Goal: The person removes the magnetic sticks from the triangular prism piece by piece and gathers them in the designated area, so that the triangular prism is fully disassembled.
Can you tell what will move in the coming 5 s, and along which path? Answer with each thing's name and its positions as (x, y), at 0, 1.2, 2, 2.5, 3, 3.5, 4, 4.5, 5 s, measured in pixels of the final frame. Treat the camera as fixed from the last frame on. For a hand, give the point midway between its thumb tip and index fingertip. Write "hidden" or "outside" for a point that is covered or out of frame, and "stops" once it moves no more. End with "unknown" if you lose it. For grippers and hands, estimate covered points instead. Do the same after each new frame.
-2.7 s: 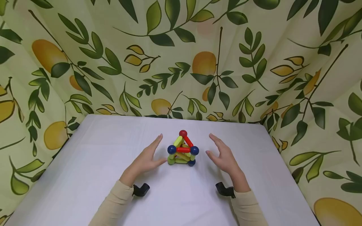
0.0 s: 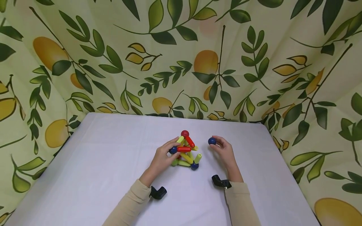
short red magnetic stick: (184, 149) (184, 149) (184, 149) (184, 149) (185, 151) (184, 151) (195, 145) (223, 144) (220, 147)
right hand: (213, 141) (216, 140) (193, 152) (190, 152) (188, 152) (187, 153) (200, 146) (228, 144) (226, 147)

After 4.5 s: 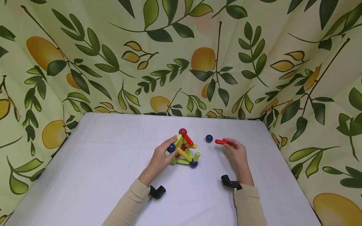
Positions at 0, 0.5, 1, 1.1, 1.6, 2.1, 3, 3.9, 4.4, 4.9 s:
short red magnetic stick: (188, 140) (188, 140) (188, 140) (188, 140) (188, 140) (188, 140) (188, 140) (189, 138) (195, 135) (222, 143)
right hand: (226, 142) (225, 145) (225, 145) (225, 144) (221, 140) (206, 142) (190, 143) (191, 140) (198, 136) (226, 144)

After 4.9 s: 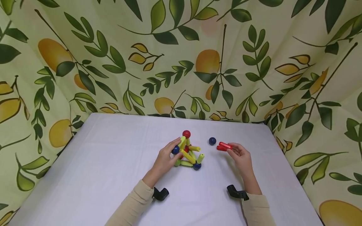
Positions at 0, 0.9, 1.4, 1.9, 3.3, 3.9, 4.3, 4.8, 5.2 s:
short red magnetic stick: (226, 146) (224, 153) stops
short light green magnetic stick: (200, 159) (200, 159) (200, 159) (200, 159) (202, 155) (220, 153) (223, 157) stops
right hand: (230, 147) (229, 154) (231, 153) (218, 151) (207, 156) (226, 155) (229, 157) stops

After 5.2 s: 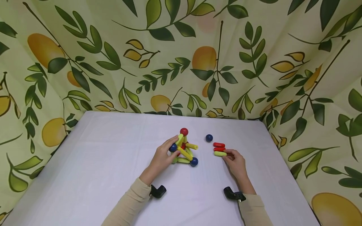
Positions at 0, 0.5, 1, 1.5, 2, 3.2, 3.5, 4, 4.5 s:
right hand: (226, 155) (227, 155) (229, 152) (224, 150) (215, 150) (194, 147) (193, 148) (195, 150) (200, 147)

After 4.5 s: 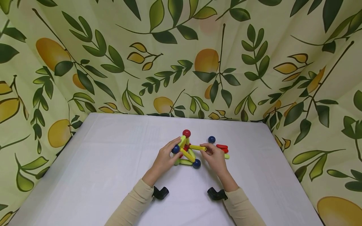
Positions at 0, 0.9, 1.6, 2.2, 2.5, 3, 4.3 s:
long yellow magnetic stick: (198, 148) (215, 142) (240, 145) stops
right hand: (202, 149) (222, 142) (249, 146) (250, 146) (250, 147) (248, 139) (194, 135)

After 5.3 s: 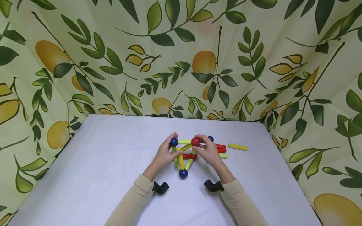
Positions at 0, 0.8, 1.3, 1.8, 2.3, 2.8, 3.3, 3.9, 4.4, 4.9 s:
red magnetic ball: (195, 142) (196, 145) (196, 145) (196, 145) (197, 144) (197, 143) (198, 143) (197, 144) (197, 144) (210, 140)
right hand: (195, 142) (195, 146) (194, 145) (195, 145) (196, 144) (196, 143) (196, 142) (197, 144) (196, 144) (210, 140)

